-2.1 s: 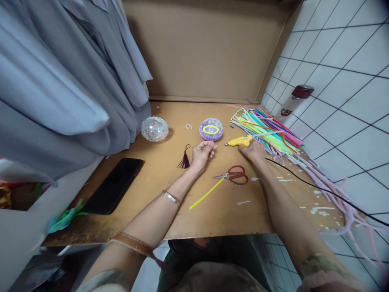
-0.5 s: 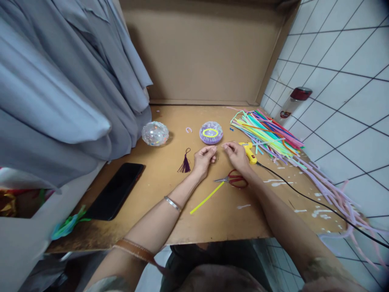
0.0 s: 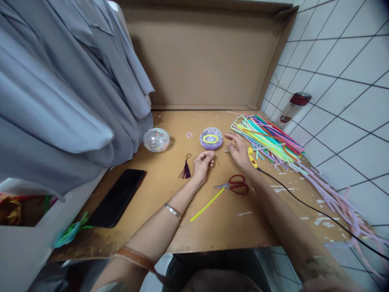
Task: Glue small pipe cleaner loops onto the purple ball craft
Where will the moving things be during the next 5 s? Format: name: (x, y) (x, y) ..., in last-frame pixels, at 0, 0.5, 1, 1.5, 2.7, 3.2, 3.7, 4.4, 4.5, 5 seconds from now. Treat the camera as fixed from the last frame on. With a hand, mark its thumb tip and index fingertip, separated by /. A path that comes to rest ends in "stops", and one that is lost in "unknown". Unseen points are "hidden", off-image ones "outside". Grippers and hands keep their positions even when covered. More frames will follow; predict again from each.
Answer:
small pale purple pipe cleaner loop: (214, 153) (217, 150) (214, 146) (214, 147) (214, 146) (214, 146) (215, 145) hidden hidden hidden
left hand: (217, 152)/(213, 154) (222, 149)/(219, 152) (216, 145)/(215, 149) (216, 146)/(216, 150) (217, 147)/(216, 149) (218, 146)/(217, 148) (219, 145)/(217, 147) (217, 145)/(215, 149) stops
right hand: (228, 144)/(222, 137) (217, 134)/(209, 129) (218, 135)/(210, 131) (217, 136)/(211, 131) (218, 139)/(212, 131) stops

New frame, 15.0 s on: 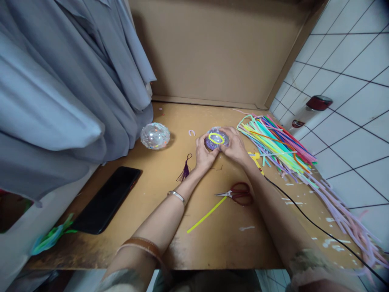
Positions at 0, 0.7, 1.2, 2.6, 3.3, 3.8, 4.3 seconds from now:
left hand: (221, 147)/(209, 135) (220, 147)/(209, 135) (221, 147)/(209, 135) (219, 146)/(211, 135) (213, 147)/(209, 135) (211, 148)/(209, 136) (206, 147)/(205, 137)
right hand: (220, 145)/(216, 131) (219, 145)/(215, 131) (221, 145)/(215, 131) (217, 144)/(216, 131) (225, 143)/(218, 129) (227, 139)/(222, 130) (225, 151)/(222, 153)

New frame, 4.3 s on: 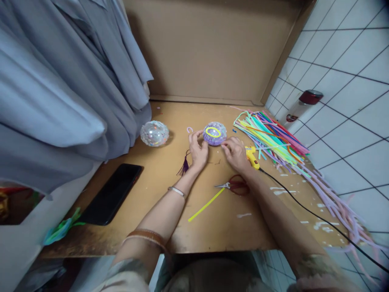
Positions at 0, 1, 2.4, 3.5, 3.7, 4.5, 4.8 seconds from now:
left hand: (204, 143)/(203, 133) (201, 152)/(206, 147) (216, 150)/(217, 154) (206, 147)/(208, 147) (214, 151)/(213, 150) (219, 153)/(218, 157) (224, 157)/(224, 156)
right hand: (222, 145)/(220, 148) (213, 160)/(211, 163) (230, 151)/(226, 154) (223, 157)/(220, 161) (224, 153)/(226, 158) stops

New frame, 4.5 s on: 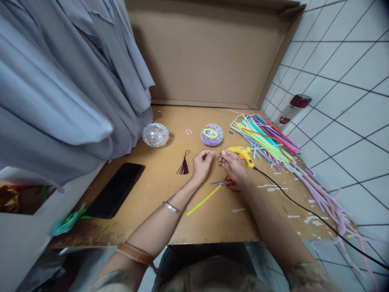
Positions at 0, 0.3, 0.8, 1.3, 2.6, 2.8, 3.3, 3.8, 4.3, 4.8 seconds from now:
right hand: (221, 151)/(222, 155) (221, 151)/(221, 155) (216, 153)/(218, 157) (217, 154)/(221, 161) (224, 154)/(221, 157) (226, 151)/(225, 157) (219, 152)/(220, 163) (222, 151)/(220, 158) (220, 152)/(221, 160) (220, 152)/(218, 157)

